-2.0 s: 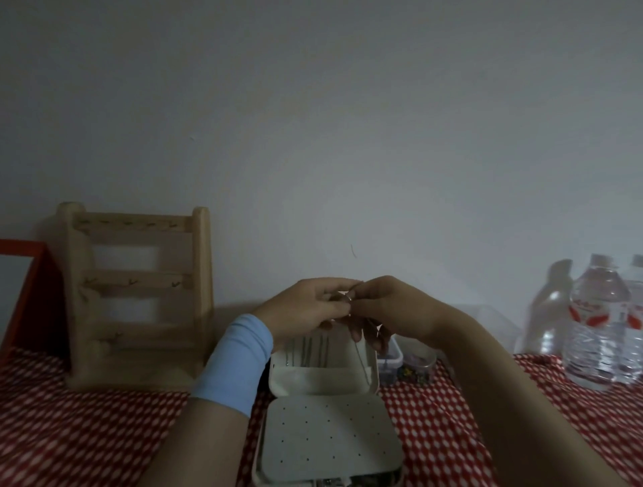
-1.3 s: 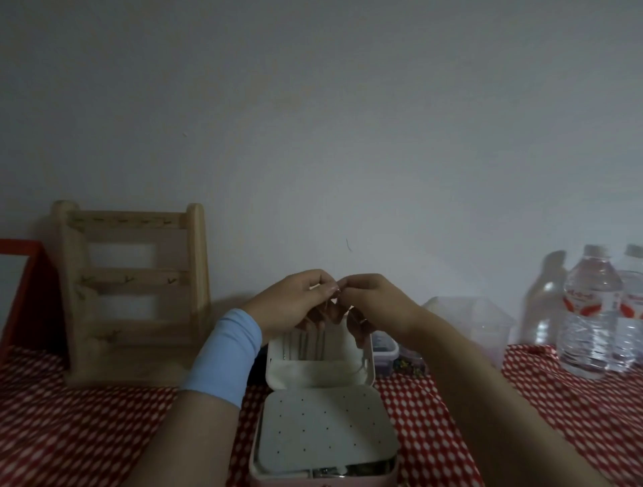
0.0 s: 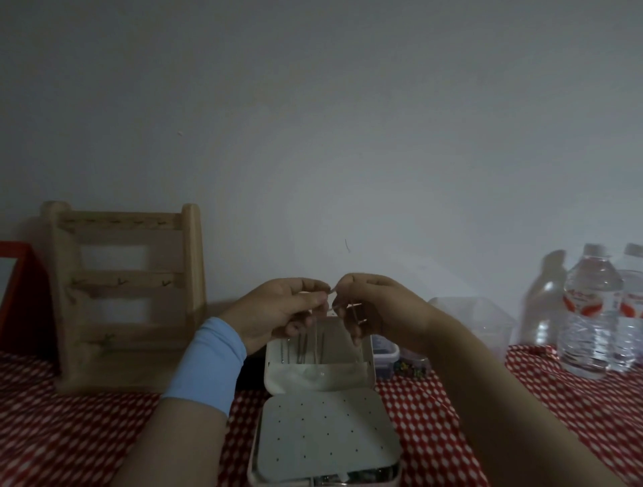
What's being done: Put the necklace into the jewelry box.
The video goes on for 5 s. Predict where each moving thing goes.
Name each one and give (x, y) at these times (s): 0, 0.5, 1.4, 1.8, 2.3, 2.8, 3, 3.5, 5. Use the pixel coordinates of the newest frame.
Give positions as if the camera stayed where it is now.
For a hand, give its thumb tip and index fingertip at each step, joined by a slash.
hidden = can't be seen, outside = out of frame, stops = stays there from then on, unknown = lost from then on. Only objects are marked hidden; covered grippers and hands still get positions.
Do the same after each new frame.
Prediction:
thin silver chain necklace: (327, 321) (332, 309) (341, 336) (348, 358) (341, 347) (336, 347) (336, 350) hidden hidden
silver pendant necklace: hidden hidden hidden hidden hidden hidden hidden (487, 436) (362, 313)
left hand: (325, 298)/(331, 296) (326, 293)/(333, 301) (319, 331)/(314, 336) (323, 339)/(325, 349) (336, 351)/(328, 343) (330, 365)/(322, 363) (327, 364)/(329, 366) (377, 330)/(381, 332) (351, 308)/(360, 309)
right hand: (336, 289)/(333, 307) (341, 300)/(336, 317) (354, 332)/(369, 337) (369, 348)/(374, 344) (353, 358)/(367, 350) (345, 336)/(352, 336) (351, 357)/(351, 365) (418, 340)/(406, 343) (367, 295)/(364, 305)

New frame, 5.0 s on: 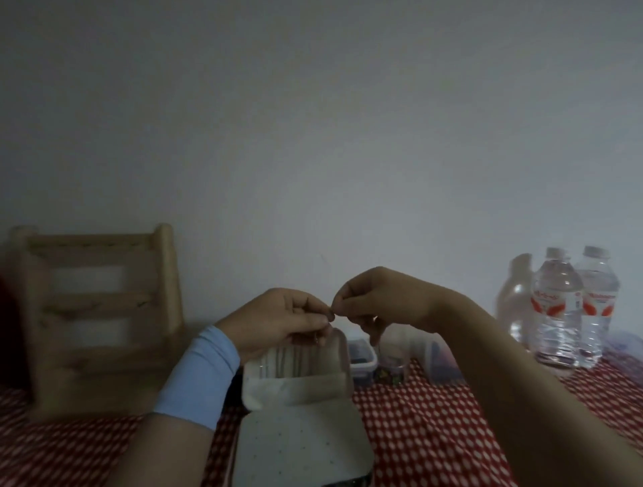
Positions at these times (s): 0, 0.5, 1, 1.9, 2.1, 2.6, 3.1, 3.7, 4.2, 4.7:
silver pendant necklace: (333, 326) (300, 330) (296, 406) (298, 401) (301, 400) (298, 398) (295, 385) (320, 321) (330, 357) (328, 359)
left hand: (324, 321)/(333, 322) (268, 313)/(268, 325) (310, 359)/(314, 350) (306, 342)/(311, 327) (315, 337)/(318, 327) (308, 334)/(309, 325) (282, 313)/(284, 318) (300, 280)/(318, 272) (318, 314)/(322, 323) (310, 297)/(318, 309)
right hand: (339, 308)/(336, 318) (325, 345)/(316, 354) (308, 355)/(308, 370) (312, 339)/(316, 349) (314, 331)/(322, 346) (316, 341)/(328, 359) (336, 309)/(332, 325) (323, 302)/(318, 322) (322, 303)/(320, 318) (313, 307)/(305, 311)

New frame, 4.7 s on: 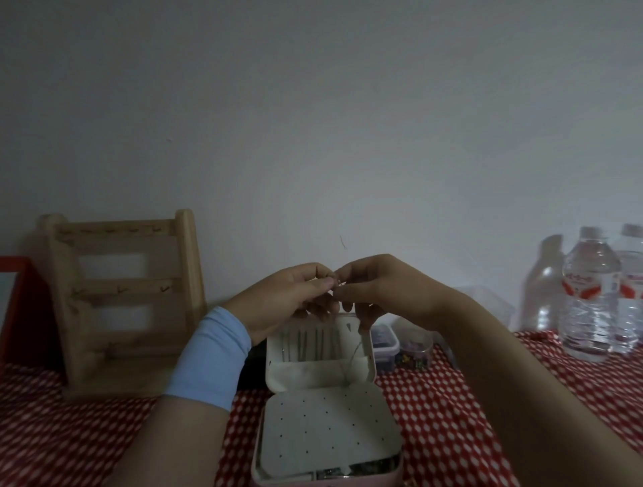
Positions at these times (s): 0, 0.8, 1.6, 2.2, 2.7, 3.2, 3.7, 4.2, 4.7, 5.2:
silver pendant necklace: (354, 341) (350, 307) (359, 322) (363, 348) (350, 315) (369, 351) (370, 325) (356, 305) (348, 287) (331, 311)
left hand: (332, 280)/(341, 292) (331, 295)/(331, 305) (335, 313)/(328, 330) (340, 333)/(331, 339) (356, 319)/(348, 332) (353, 350)/(359, 359) (367, 331)/(373, 323) (347, 311)/(347, 318) (313, 314)/(300, 331) (317, 267)/(316, 291)
right hand: (336, 290)/(328, 294) (366, 312)/(367, 322) (380, 320)/(385, 331) (378, 349)/(394, 360) (357, 308)/(359, 315) (385, 374)/(392, 372) (377, 331)/(378, 338) (373, 302)/(373, 319) (364, 268)/(383, 285) (354, 326)/(352, 342)

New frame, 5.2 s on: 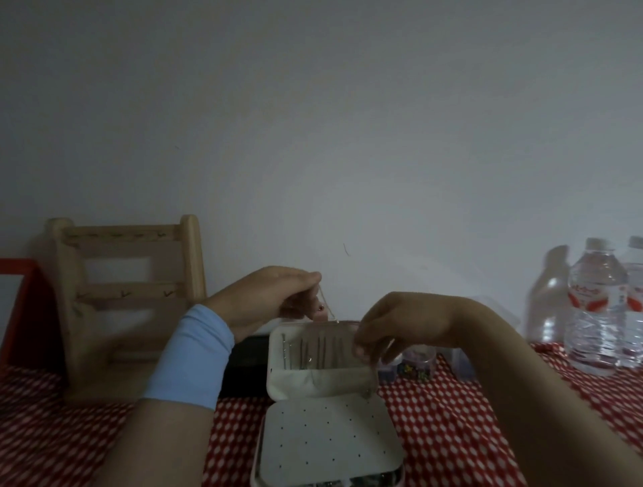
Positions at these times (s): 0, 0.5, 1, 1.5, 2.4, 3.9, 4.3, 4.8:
silver pendant necklace: (334, 319) (338, 294) (343, 303) (353, 340) (352, 319) (358, 356) (361, 370) (360, 348)
left hand: (320, 275)/(319, 300) (328, 292)/(319, 319) (336, 287)/(349, 273) (343, 310)/(349, 320) (338, 290)/(343, 299) (354, 358)/(339, 362) (351, 356)/(364, 356) (361, 358)/(352, 360)
right hand: (357, 335)/(354, 351) (363, 288)/(352, 302) (355, 309)/(353, 326) (348, 301)/(344, 311) (356, 299)/(363, 317) (361, 351)/(364, 347) (361, 394)/(378, 382) (358, 345)/(381, 358)

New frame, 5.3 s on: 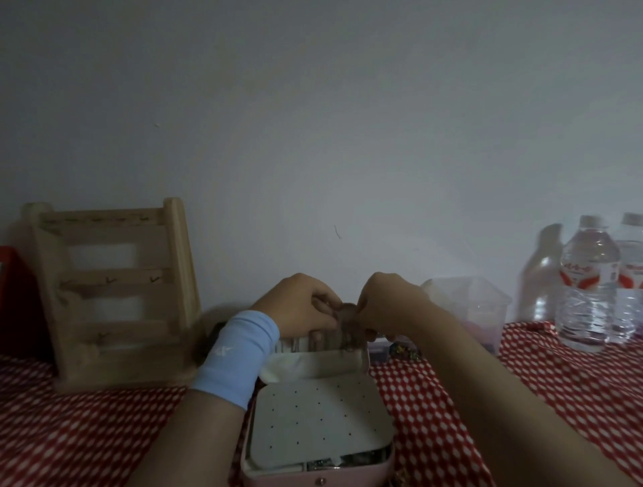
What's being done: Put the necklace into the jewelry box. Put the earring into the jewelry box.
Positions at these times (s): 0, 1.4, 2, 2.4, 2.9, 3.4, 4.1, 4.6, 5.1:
silver pendant necklace: (348, 321) (335, 338) (335, 335) (344, 351) (360, 381) stops
left hand: (332, 324)/(342, 309) (328, 345)/(314, 342) (317, 340)/(316, 344) (319, 416)/(318, 388) (315, 459)/(305, 376) (286, 445)/(296, 403) (340, 477)/(341, 401) outside outside
right hand: (358, 320)/(367, 323) (347, 341)/(343, 339) (347, 337)/(351, 340) (311, 338)/(310, 341) (343, 448)/(327, 397) (340, 444)/(329, 416) (416, 476)/(393, 472) outside outside

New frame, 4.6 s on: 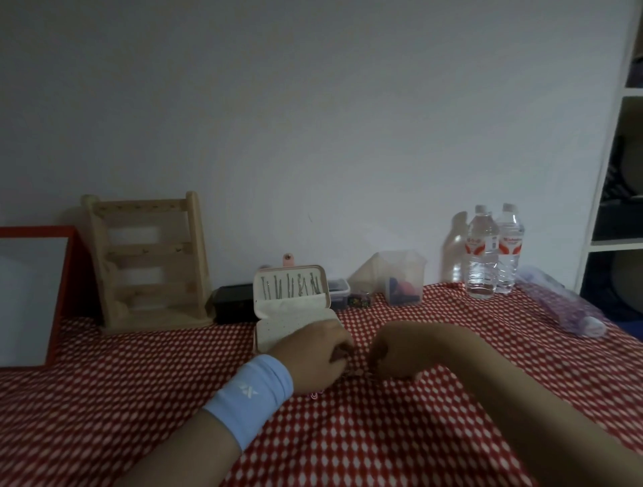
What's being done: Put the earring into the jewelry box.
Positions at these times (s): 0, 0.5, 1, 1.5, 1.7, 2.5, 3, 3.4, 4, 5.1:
pink jewelry box: (295, 318) (295, 318) (297, 316) (312, 314) stops
small earring: hidden hidden hidden hidden hidden (279, 375) (275, 296) (285, 284) (281, 294) (283, 314)
left hand: (350, 353)/(354, 351) (296, 378)/(299, 383) (287, 352)/(281, 321) (290, 337)/(282, 313) (280, 334)/(278, 316) (273, 376)/(276, 375) (277, 293)/(285, 300) (289, 282)/(295, 289) (280, 296)/(283, 294) (278, 314)/(284, 313)
right hand: (376, 369)/(367, 366) (320, 371)/(312, 365) (333, 336)/(326, 316) (334, 341)/(345, 319) (330, 340)/(338, 326) (286, 364)/(282, 362) (278, 298)/(275, 294) (287, 279)/(288, 282) (283, 290)/(285, 295) (288, 308)/(283, 309)

